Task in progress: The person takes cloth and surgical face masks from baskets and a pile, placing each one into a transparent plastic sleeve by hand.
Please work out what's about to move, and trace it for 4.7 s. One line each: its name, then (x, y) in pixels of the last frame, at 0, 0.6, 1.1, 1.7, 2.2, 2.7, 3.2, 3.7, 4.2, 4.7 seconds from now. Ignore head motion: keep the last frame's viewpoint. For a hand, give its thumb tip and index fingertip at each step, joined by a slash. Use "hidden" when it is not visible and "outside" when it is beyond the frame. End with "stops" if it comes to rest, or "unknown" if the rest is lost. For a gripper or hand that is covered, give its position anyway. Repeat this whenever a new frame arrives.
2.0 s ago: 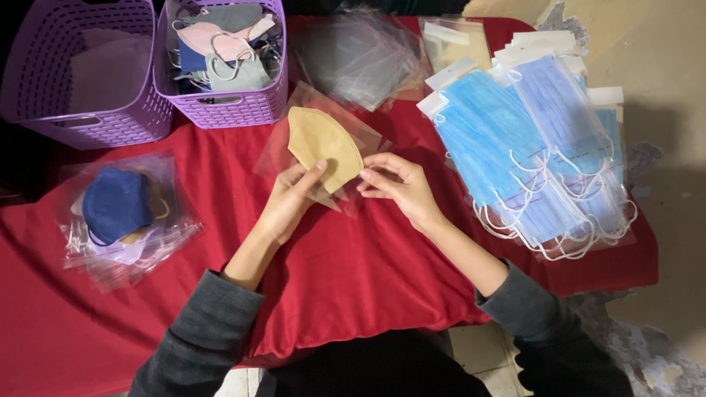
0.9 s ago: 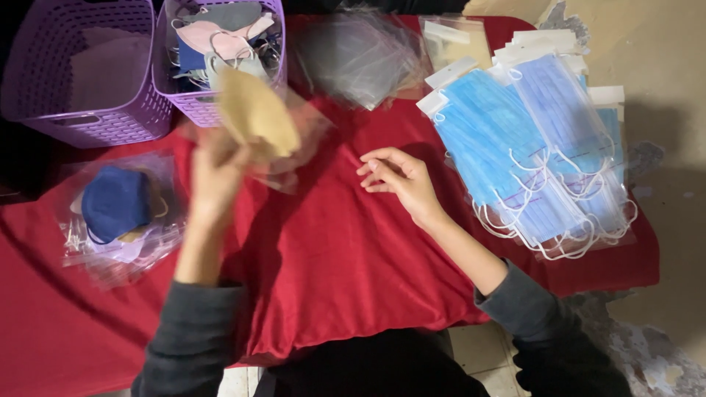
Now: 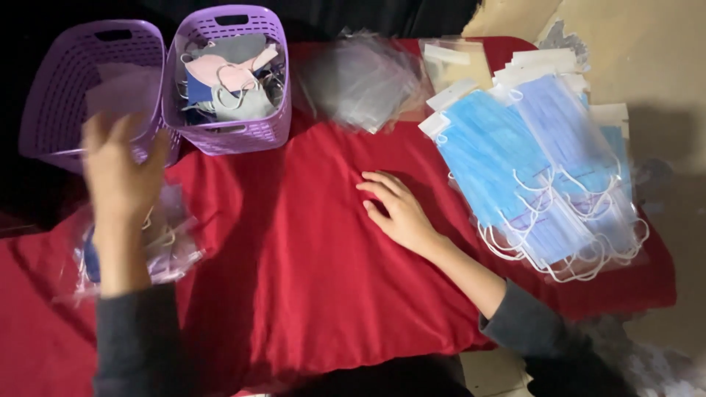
grey cloth mask: (235, 47) (253, 40) (240, 39) (332, 109) (359, 219) stops
clear plastic sleeve: hidden hidden hidden hidden hidden hidden (359, 84) (355, 163) (355, 178) (354, 173)
left hand: (161, 134)/(141, 112) (268, 62)/(247, 52) (240, 54)/(235, 57) (300, 137)/(320, 107) (362, 230)/(360, 210) (341, 93)/(330, 89) (333, 91)/(336, 83) (318, 177)/(329, 184) (339, 186)/(339, 174) (350, 196)/(358, 161)
right hand: (366, 202)/(359, 188) (366, 199)/(357, 183) (367, 197)/(360, 181) (374, 193)/(367, 180) (393, 178)/(384, 170) (389, 177)/(385, 168) (385, 177)/(383, 166) (390, 163)/(393, 147) (384, 180)/(381, 175) (391, 177)/(385, 172)

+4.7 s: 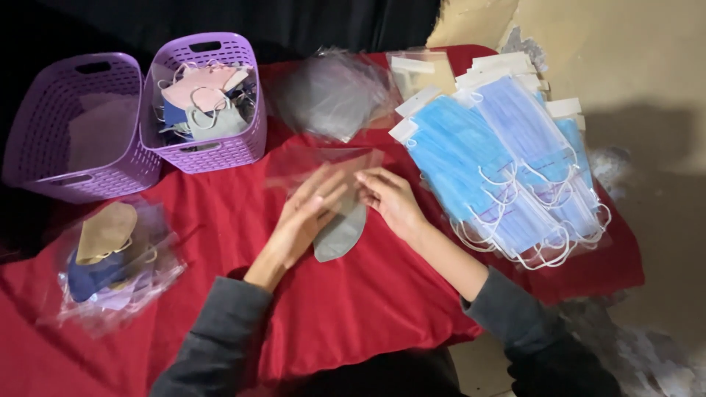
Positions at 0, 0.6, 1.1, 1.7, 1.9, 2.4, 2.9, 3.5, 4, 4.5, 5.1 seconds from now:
grey cloth mask: (340, 227) (326, 221) (327, 229) (345, 205) (351, 197) (358, 191) (363, 186) (357, 177) (358, 170) (343, 190) (331, 189)
clear plastic sleeve: (325, 176) (279, 170) (260, 164) (264, 168) (264, 169) (270, 168) (273, 170) (272, 173) (279, 182) (286, 178) (300, 176)
left hand: (319, 196)/(327, 164) (259, 164)/(274, 155) (240, 162)/(256, 151) (246, 165)/(260, 153) (246, 165)/(260, 153) (251, 166)/(266, 155) (254, 166)/(269, 156) (261, 168)/(276, 156) (288, 176)/(299, 163) (298, 179)/(300, 161) (314, 187)/(316, 178)
right hand: (362, 178)/(357, 174) (328, 216)/(319, 187) (338, 225)/(324, 204) (353, 201)/(339, 182) (355, 192)/(345, 169) (359, 197)/(348, 179) (369, 186)/(359, 164) (374, 171)/(372, 159) (374, 165)/(373, 151) (356, 181)/(350, 164) (351, 186)/(350, 171)

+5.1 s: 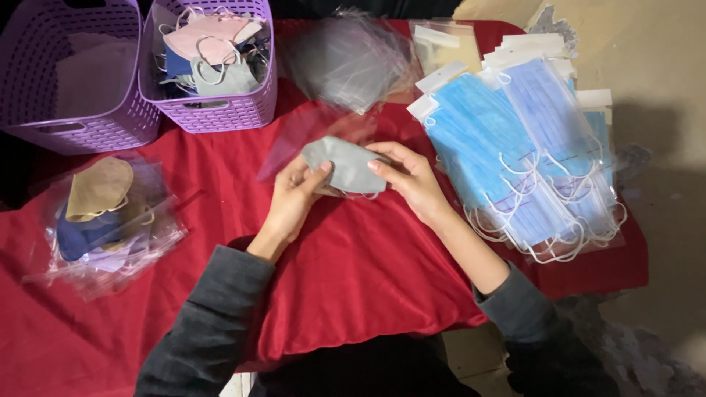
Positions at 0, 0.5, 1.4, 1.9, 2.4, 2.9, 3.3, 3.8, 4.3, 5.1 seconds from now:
grey cloth mask: (345, 165) (333, 165) (326, 162) (324, 159) (129, 106) (111, 180) (126, 188) stops
clear plastic sleeve: (314, 149) (316, 145) (331, 155) (328, 151) (127, 94) (119, 182) (135, 191) stops
left hand: (330, 161)/(332, 152) (341, 172)/(340, 165) (345, 170)/(349, 173) (343, 170)/(347, 171) (162, 125)/(82, 101) (103, 175)/(78, 210) (126, 195)/(26, 177) (245, 154)/(238, 138) (350, 128)/(349, 115) (368, 110)/(369, 94)
right hand: (369, 164)/(367, 148) (365, 167)/(364, 156) (366, 173)/(361, 164) (367, 174)/(363, 169) (367, 174)/(360, 169) (367, 177)/(359, 170) (366, 179)/(358, 171) (362, 180)/(356, 168) (267, 284)/(247, 261) outside/(214, 383)

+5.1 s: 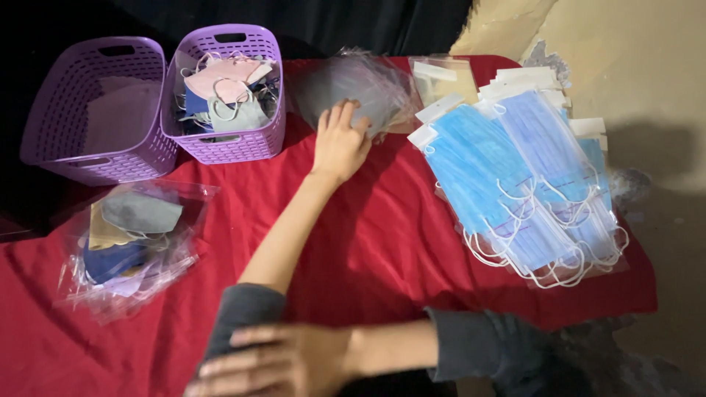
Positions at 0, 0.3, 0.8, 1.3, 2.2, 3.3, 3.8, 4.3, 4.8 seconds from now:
pink cloth mask: (219, 81) (219, 81) (221, 73) (204, 55) (308, 194) (295, 187) stops
clear plastic sleeve: hidden hidden hidden hidden hidden hidden (344, 99) (342, 129) (318, 178)
left hand: (366, 138)/(366, 124) (249, 81)/(255, 70) (215, 89)/(180, 90) (168, 69)/(171, 63) (283, 191)/(277, 187) (418, 194)/(406, 199) (434, 219)/(426, 213) (317, 173)/(324, 168) (317, 183)/(333, 171)
right hand: outside (324, 188)/(320, 162) (369, 159)/(372, 135) (366, 163)/(369, 138) (369, 163)/(374, 141) (333, 94)/(344, 78) (345, 97)/(348, 92) (367, 164)/(364, 153) (351, 204)/(354, 170)

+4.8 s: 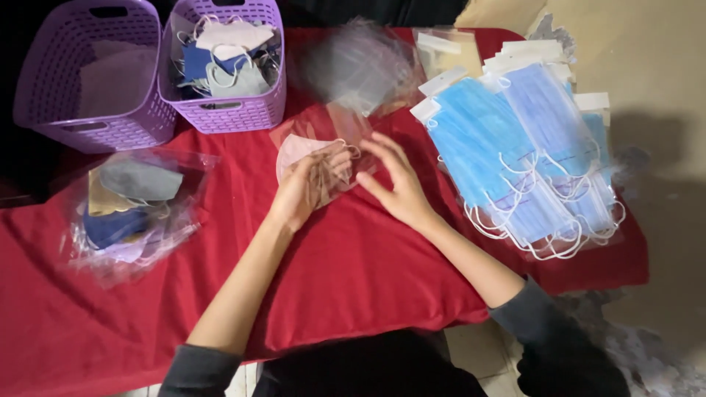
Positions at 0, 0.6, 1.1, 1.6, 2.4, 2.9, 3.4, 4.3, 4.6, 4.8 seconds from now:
pink cloth mask: (306, 161) (306, 161) (306, 161) (306, 161) (306, 161) (306, 161) (307, 164) (377, 167) stops
clear plastic sleeve: (325, 149) (352, 158) (351, 154) (363, 160) (328, 162) (249, 129) stops
left hand: (325, 154)/(340, 144) (340, 163)/(340, 161) (342, 161)/(339, 161) (355, 175)/(348, 159) (329, 158)/(343, 139) (233, 121)/(235, 102) (223, 120)/(225, 102) (228, 121)/(231, 104) stops
right hand: (359, 175)/(362, 141) (381, 155)/(374, 153) (390, 152)/(388, 147) (379, 166)/(359, 155) (348, 196)/(331, 183) (362, 183)/(353, 166) (353, 198)/(340, 181) (405, 152)/(417, 120) (379, 170)/(385, 141) (379, 173)/(383, 151)

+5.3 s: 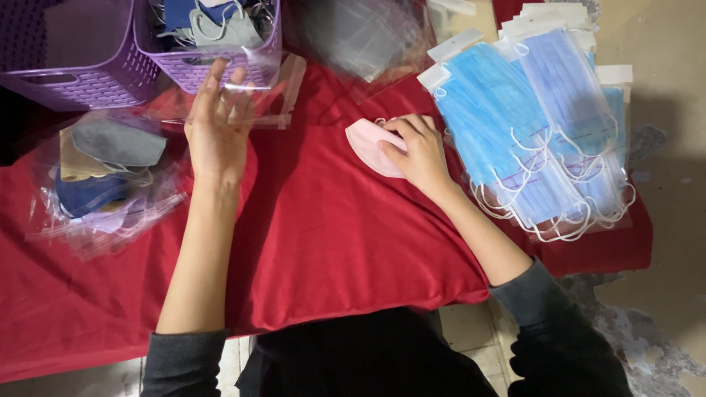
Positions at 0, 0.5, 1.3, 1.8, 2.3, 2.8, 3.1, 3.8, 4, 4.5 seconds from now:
pink cloth mask: (375, 147) (378, 142) (383, 147) (380, 150) (379, 149) (379, 146) (361, 133) (337, 126) (333, 129) (328, 130)
clear plastic sleeve: (234, 89) (236, 91) (252, 96) (291, 112) (316, 112) (330, 122) (316, 113) (324, 119) (337, 124) (335, 123)
left hand: (217, 82)/(222, 63) (219, 83)/(223, 65) (235, 85)/(241, 67) (290, 102)/(302, 84) (326, 118)/(329, 91) (350, 149)/(348, 113) (330, 135)/(325, 103) (346, 138)/(342, 119) (363, 154)/(362, 141) (343, 138)/(324, 110)
right hand: (383, 143)/(385, 129) (383, 135)/(385, 129) (389, 137)/(398, 141) (382, 142)/(380, 128) (381, 142)/(381, 126) (381, 139)/(382, 122) (378, 137)/(376, 122) (375, 145)/(373, 140) (373, 147)/(371, 144) (373, 149)/(365, 144)

